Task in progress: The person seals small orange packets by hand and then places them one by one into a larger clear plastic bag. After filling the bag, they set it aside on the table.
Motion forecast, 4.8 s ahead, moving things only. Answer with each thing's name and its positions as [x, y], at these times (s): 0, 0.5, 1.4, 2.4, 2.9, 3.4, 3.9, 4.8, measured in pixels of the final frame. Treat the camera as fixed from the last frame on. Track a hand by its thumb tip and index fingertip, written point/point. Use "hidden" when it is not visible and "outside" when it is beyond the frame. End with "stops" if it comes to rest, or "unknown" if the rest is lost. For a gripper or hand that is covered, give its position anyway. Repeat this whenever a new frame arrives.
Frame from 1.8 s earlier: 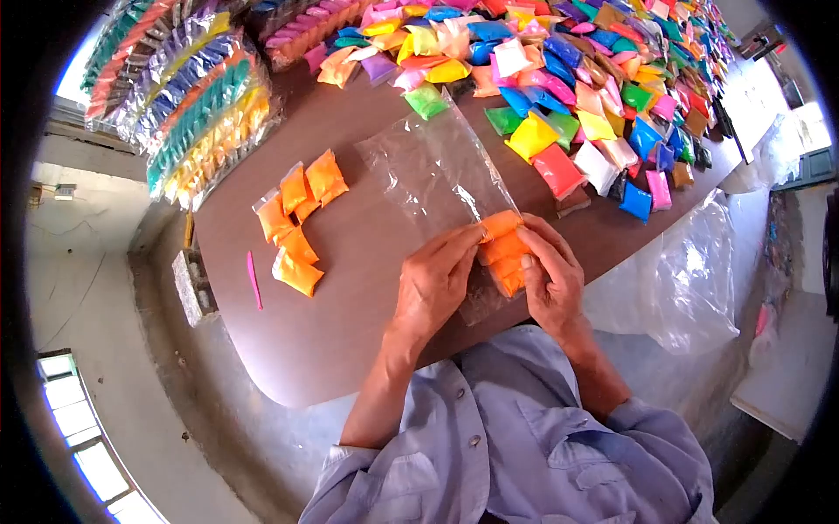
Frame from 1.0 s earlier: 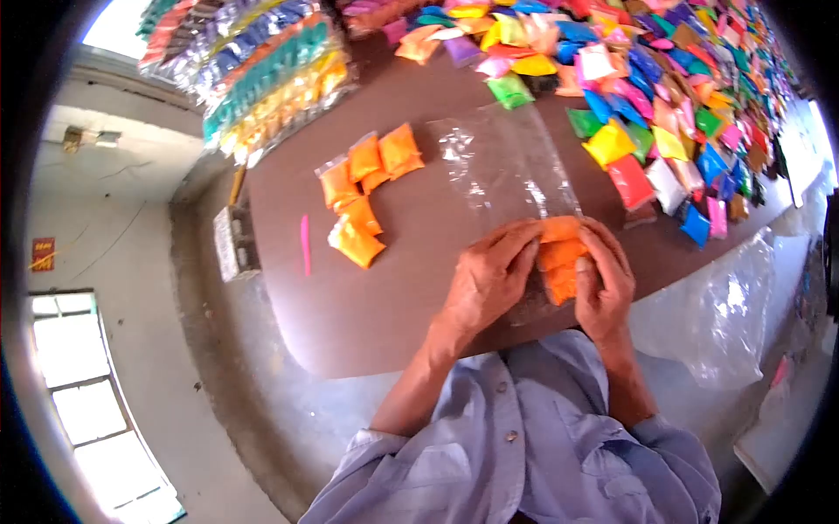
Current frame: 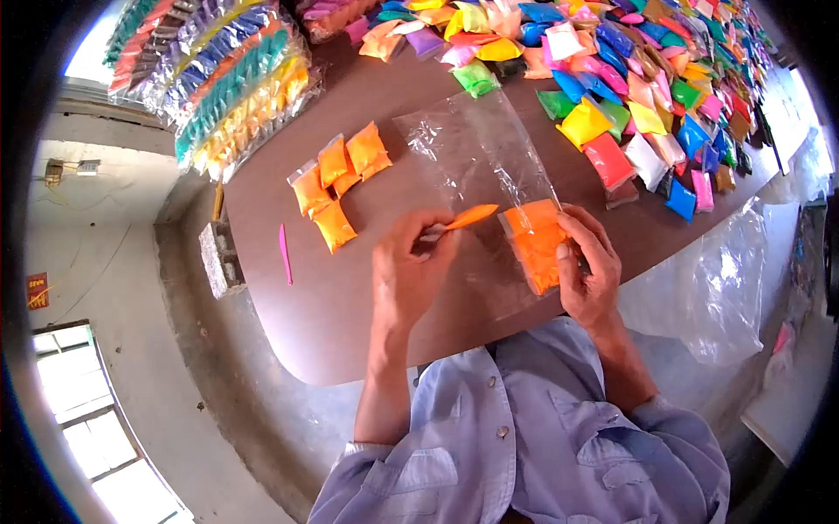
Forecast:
small orange packet: [472, 216] [486, 206] [538, 198] [531, 198] [531, 197] [533, 199] [534, 201] hidden
small orange packet: [333, 225] [333, 225] [333, 225] [362, 247] [493, 182] [527, 183] [533, 183] [521, 211]
left hand: [448, 232]/[444, 216] [456, 228]/[466, 208] [504, 213]/[516, 194] [354, 243]/[342, 227] [478, 196]/[474, 174] [495, 198]/[508, 175] [498, 195]/[515, 176] [484, 226]/[495, 204]

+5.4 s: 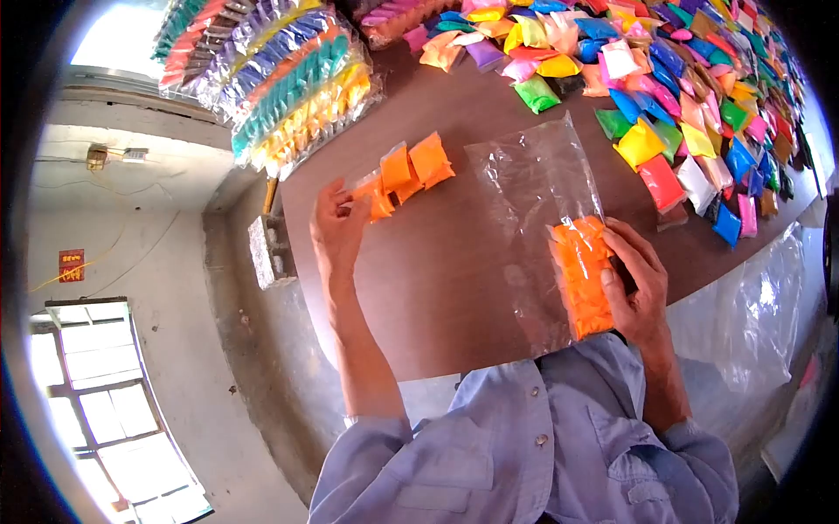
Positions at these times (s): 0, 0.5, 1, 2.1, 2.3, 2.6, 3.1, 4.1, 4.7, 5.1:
small orange packet: [372, 196] [521, 216] [562, 219] [581, 215] [579, 216] [576, 218] [572, 219] [576, 221] hidden hidden
small orange packet: hidden [376, 197] [376, 197] [376, 197] [376, 197] [376, 197] [376, 197] [549, 206] [576, 200] [572, 205]
left hand: [363, 196]/[343, 181] [503, 229]/[496, 209] [539, 227]/[540, 213] [542, 227]/[564, 208] [540, 229]/[563, 209] [537, 230]/[554, 208] [365, 198]/[350, 185] [529, 217]/[523, 205] [539, 210]/[551, 194] [537, 218]/[549, 203]
right hand: [610, 271]/[610, 233] [608, 270]/[607, 232] [609, 270]/[609, 231] [608, 265]/[609, 227] [601, 254]/[597, 219] [600, 259]/[596, 224] [603, 259]/[599, 222] [600, 257]/[600, 222] [599, 255]/[601, 219] [598, 236]/[597, 198]

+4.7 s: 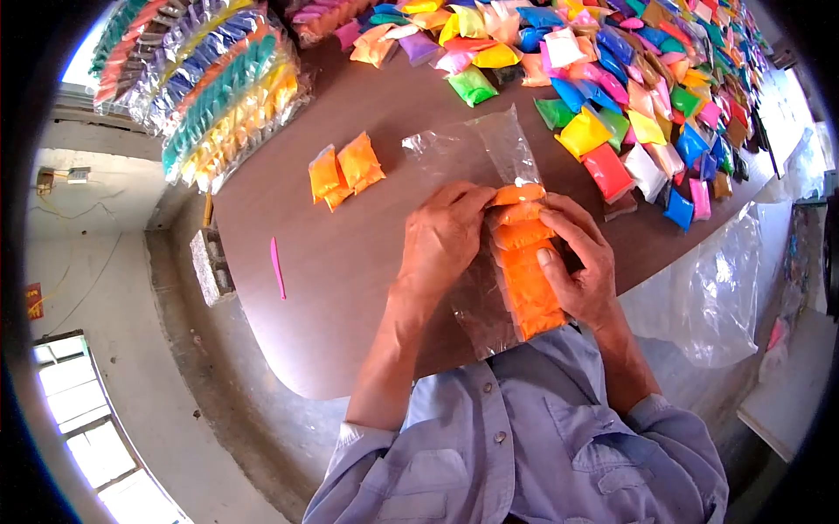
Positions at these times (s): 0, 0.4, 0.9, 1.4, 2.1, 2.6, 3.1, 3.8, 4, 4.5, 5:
large clear plastic bag: [492, 225] [492, 229] [489, 239] stops
small orange packet: [516, 195] [512, 201] [507, 214] [508, 213] [509, 214] [511, 214] [510, 215] hidden hidden hidden hidden
small orange packet: [324, 173] [324, 173] [324, 173] [323, 170] [455, 194] [482, 199] [494, 196] [510, 194] stops
small orange packet: [337, 194] [337, 194] [337, 194] [337, 194] [337, 194] [337, 194] [337, 194] [337, 194] [337, 194] [329, 183] [332, 230]
left hand: [477, 208]/[489, 191] [475, 217]/[487, 200] [472, 227]/[481, 208] [320, 178]/[307, 174] [454, 208]/[439, 191] [468, 207]/[469, 197] [467, 211]/[470, 194] [470, 208]/[485, 187] [476, 209]/[494, 190] [335, 189]/[322, 169] [325, 234]/[315, 218]
right hand: [544, 252]/[544, 214] [542, 232]/[539, 193] [539, 247]/[537, 209] [544, 245]/[538, 210] [541, 244]/[537, 211] [543, 243]/[540, 207] stops

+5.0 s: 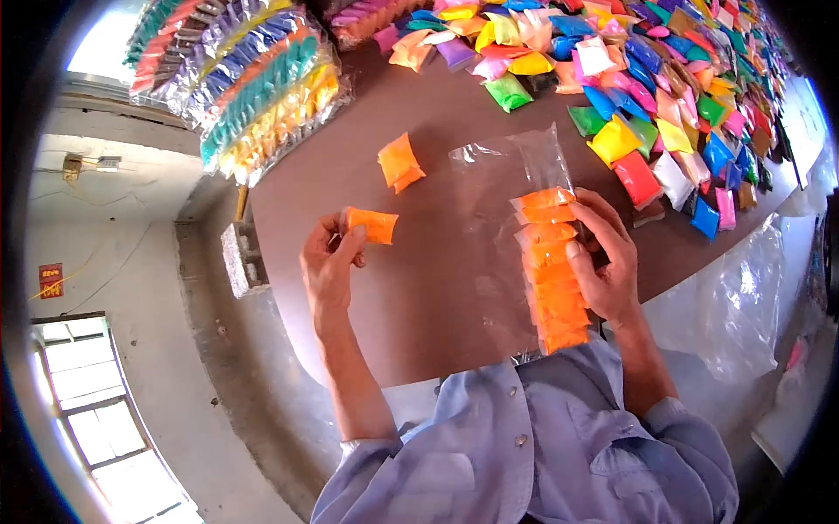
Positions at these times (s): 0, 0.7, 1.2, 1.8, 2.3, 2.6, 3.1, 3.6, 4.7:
small orange packet: [371, 225] [538, 182] [547, 179] [541, 182] [540, 180] [548, 179] hidden hidden hidden
small orange packet: [400, 161] [400, 161] [400, 161] [400, 159] [465, 185] [506, 175] [537, 170] [541, 166] [542, 166]
small orange packet: hidden hidden hidden hidden [404, 162] [404, 162] [404, 162] [404, 162] [504, 159]
left hand: [363, 230]/[354, 214] [508, 196]/[512, 180] [511, 190]/[522, 176] [395, 160]/[376, 141] [456, 200]/[441, 181] [498, 185]/[493, 173] [505, 183]/[510, 163] [496, 176]/[501, 156] [486, 170]/[486, 159]

